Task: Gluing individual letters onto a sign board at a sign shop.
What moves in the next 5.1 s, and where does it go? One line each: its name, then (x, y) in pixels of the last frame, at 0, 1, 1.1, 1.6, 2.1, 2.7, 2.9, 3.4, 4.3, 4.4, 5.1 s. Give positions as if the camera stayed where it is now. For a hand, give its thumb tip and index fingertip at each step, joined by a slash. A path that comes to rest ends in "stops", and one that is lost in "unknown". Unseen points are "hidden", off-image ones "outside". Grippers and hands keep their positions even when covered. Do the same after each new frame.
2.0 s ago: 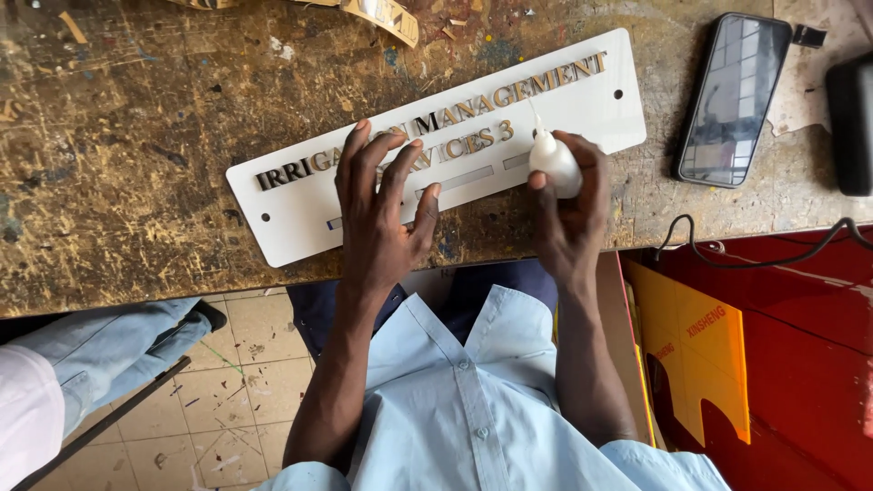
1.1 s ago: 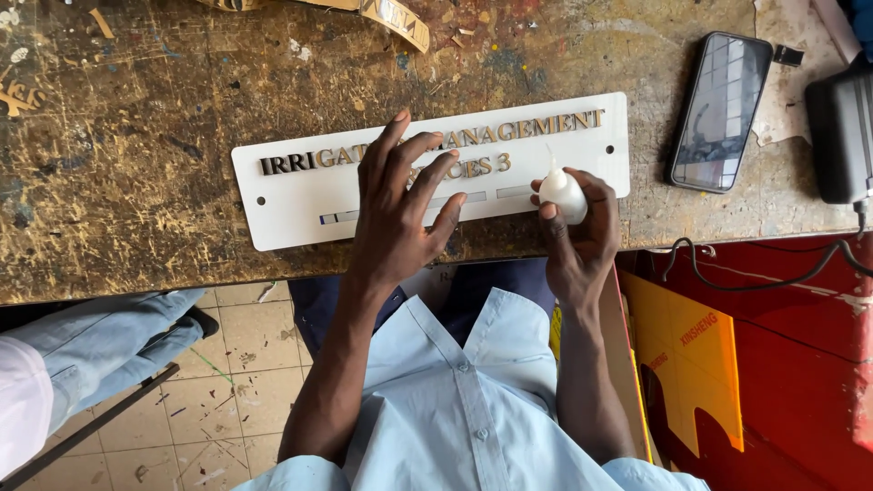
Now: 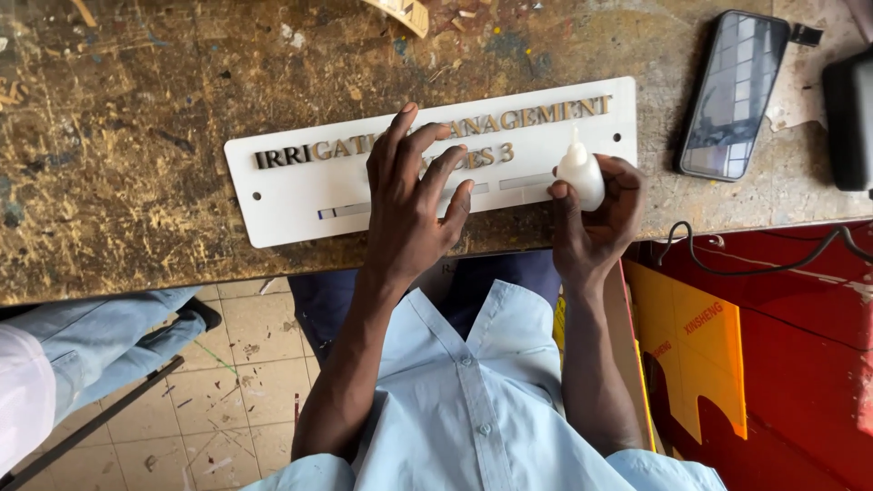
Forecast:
white glue bottle with thin nozzle: (581, 176) (560, 188) (556, 190) (549, 189) (548, 190) stops
small tan letter E: (472, 160) (452, 172) (449, 169) (438, 162) (442, 161) (442, 162) (442, 163) (443, 162) (430, 160) stops
left hand: (466, 180)/(464, 153) (450, 184)/(449, 166) (447, 185)/(446, 165) (443, 180)/(440, 161) (444, 180)/(441, 161) (443, 179)/(440, 160) (444, 180)/(441, 160) (441, 177)/(439, 162) (434, 176)/(435, 164) stops
right hand: (562, 185)/(606, 160) (534, 190)/(563, 172) (530, 193)/(560, 172) (527, 191)/(555, 174) (524, 191)/(552, 174) (524, 198)/(552, 179) stops

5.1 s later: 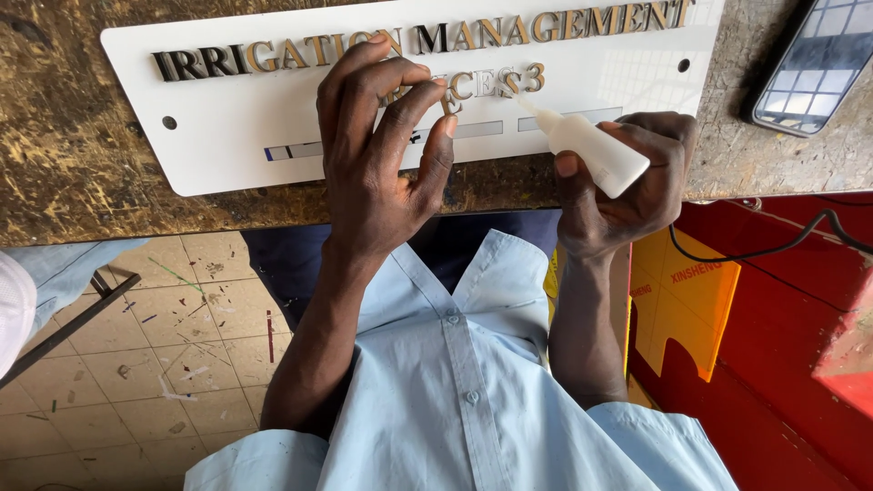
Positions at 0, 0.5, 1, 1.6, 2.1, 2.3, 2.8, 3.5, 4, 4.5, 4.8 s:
white glue bottle with thin nozzle: (597, 153) (601, 160) (615, 164) (680, 160) (672, 153) stops
small tan letter E: (452, 105) (451, 105) (457, 106) (494, 88) stops
left hand: (441, 111)/(442, 96) (441, 114)/(443, 93) (449, 119)/(452, 95) (487, 100)/(494, 78) (486, 99)/(489, 78) stops
right hand: (568, 151)/(605, 136) (576, 156)/(608, 145) (595, 156)/(623, 148) (664, 175)/(694, 147) stops

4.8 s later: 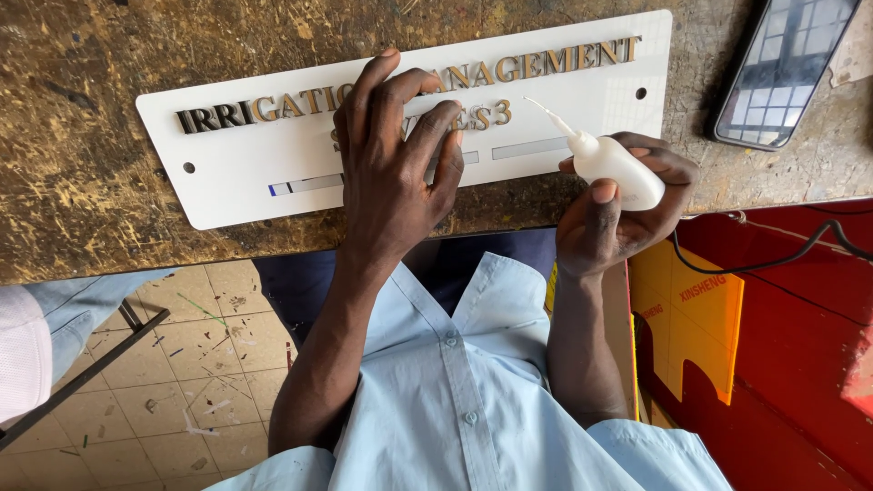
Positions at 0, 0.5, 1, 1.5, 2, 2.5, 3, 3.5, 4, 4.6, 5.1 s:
white glue bottle with thin nozzle: (618, 170) (617, 170) (617, 171) (617, 171) (615, 171) (616, 170) (610, 159) (589, 164) (486, 178) (422, 184) (423, 188)
left hand: (452, 130)/(453, 114) (453, 131)/(454, 114) (452, 130)/(454, 113) (452, 130)/(454, 113) (450, 130)/(452, 113) (450, 131)/(452, 110) (411, 135)/(430, 118) (402, 154)/(413, 136) (379, 167)/(391, 159) (372, 186)/(379, 184) (370, 199)/(384, 193)
right hand: (610, 190)/(640, 163) (611, 191)/(641, 164) (610, 192)/(639, 162) (610, 189)/(640, 162) (609, 188)/(637, 160) (608, 189)/(639, 159) (586, 155)/(639, 161) (559, 167)/(608, 144) (461, 202)/(509, 142) (404, 198)/(429, 153) (401, 202)/(427, 158)

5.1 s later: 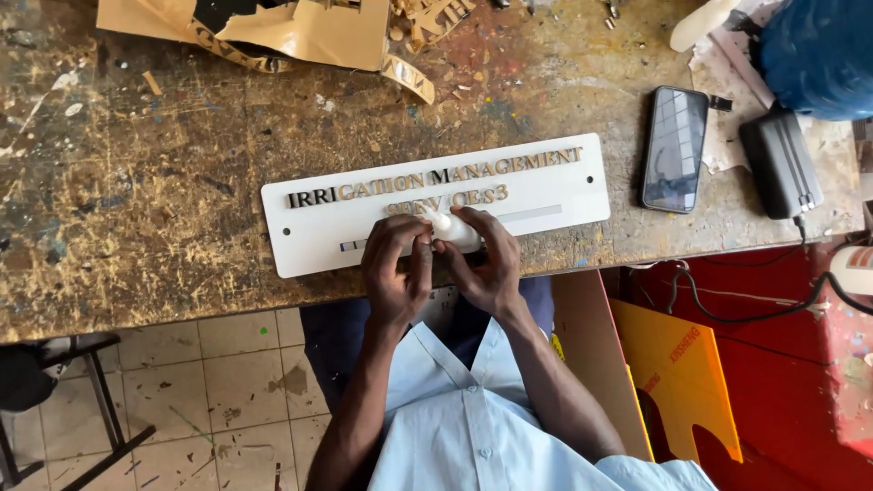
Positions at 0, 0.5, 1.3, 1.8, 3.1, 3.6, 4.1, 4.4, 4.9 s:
white glue bottle with thin nozzle: (454, 230) (423, 239) (380, 251) (536, 213) (529, 223) (530, 223) (529, 219) (546, 209) (734, 13)
left hand: (423, 232)/(433, 226) (330, 257)/(338, 247) (168, 222)/(158, 204) (418, 214)/(430, 200) (442, 205)/(449, 187) (443, 205)/(451, 189) (444, 204)/(451, 189) (474, 206)/(481, 189) (615, 52)/(625, 33)
right hand: (439, 241)/(457, 210) (406, 248)/(424, 212) (362, 265)/(378, 231) (518, 219)/(549, 194) (513, 235)/(541, 211) (511, 235)/(539, 210) (511, 234)/(539, 208) (530, 217)/(552, 193) (718, 11)/(750, 5)

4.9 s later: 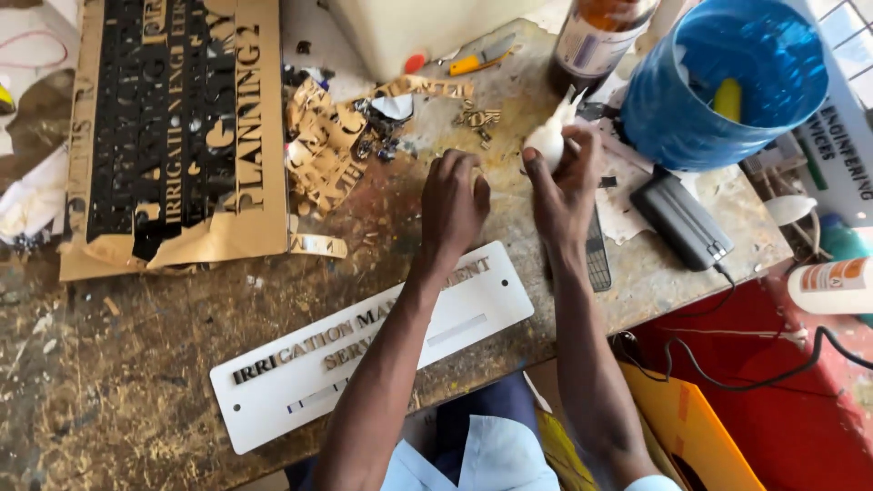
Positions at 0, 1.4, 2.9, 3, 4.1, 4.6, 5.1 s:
white glue bottle with thin nozzle: (546, 143) (522, 130) (345, 393) (332, 395) (380, 354) (394, 352) (457, 332)
small tan letter I: hidden hidden (297, 421) (264, 432) (302, 294) (281, 313) (347, 356)
small tan cut-out letter: hidden hidden (296, 422) (262, 433) (299, 296) stops
left hand: (478, 180)/(480, 165) (471, 183)/(465, 176) (304, 425)/(291, 422) (268, 433)/(258, 433) (310, 294)/(295, 291) (282, 325)/(278, 309) (342, 365)/(342, 351)
right hand: (529, 148)/(559, 131) (513, 132)/(536, 109) (340, 404)/(351, 368) (327, 408)/(338, 371) (366, 369)/(391, 330) (382, 366)/(405, 326) (448, 344)/(473, 305)

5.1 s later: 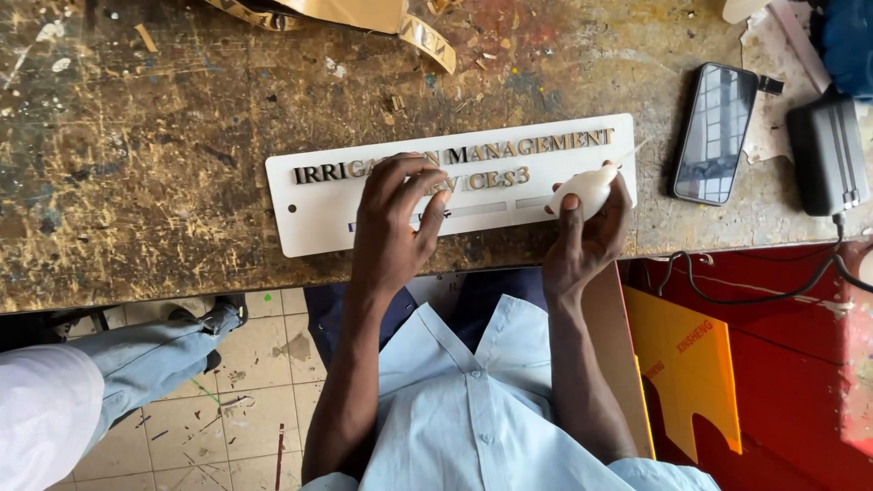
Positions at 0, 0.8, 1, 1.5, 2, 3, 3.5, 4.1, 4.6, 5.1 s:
white glue bottle with thin nozzle: (584, 192) (557, 196) (551, 196) (554, 195) (557, 196) (551, 197) (565, 197) (551, 191) (496, 163) (479, 166)
small tan letter I: (450, 184) (389, 194) (394, 191) (460, 184) (465, 183) (463, 186) (457, 212) stops
left hand: (444, 192)/(446, 177) (367, 204)/(381, 189) (379, 207)/(391, 188) (455, 201)/(454, 187) (460, 194)/(461, 176) (454, 201)/(458, 187) (450, 220)/(455, 206) (414, 182)/(420, 171) (395, 115)/(385, 92) (392, 119)/(386, 112)
right hand: (576, 201)/(610, 168) (547, 207)/(579, 175) (546, 203)/(577, 173) (546, 204)/(573, 174) (547, 209)/(575, 177) (538, 206)/(578, 170) (557, 208)/(577, 190) (542, 203)/(565, 187) (487, 173)/(514, 155) (469, 178)/(497, 159)

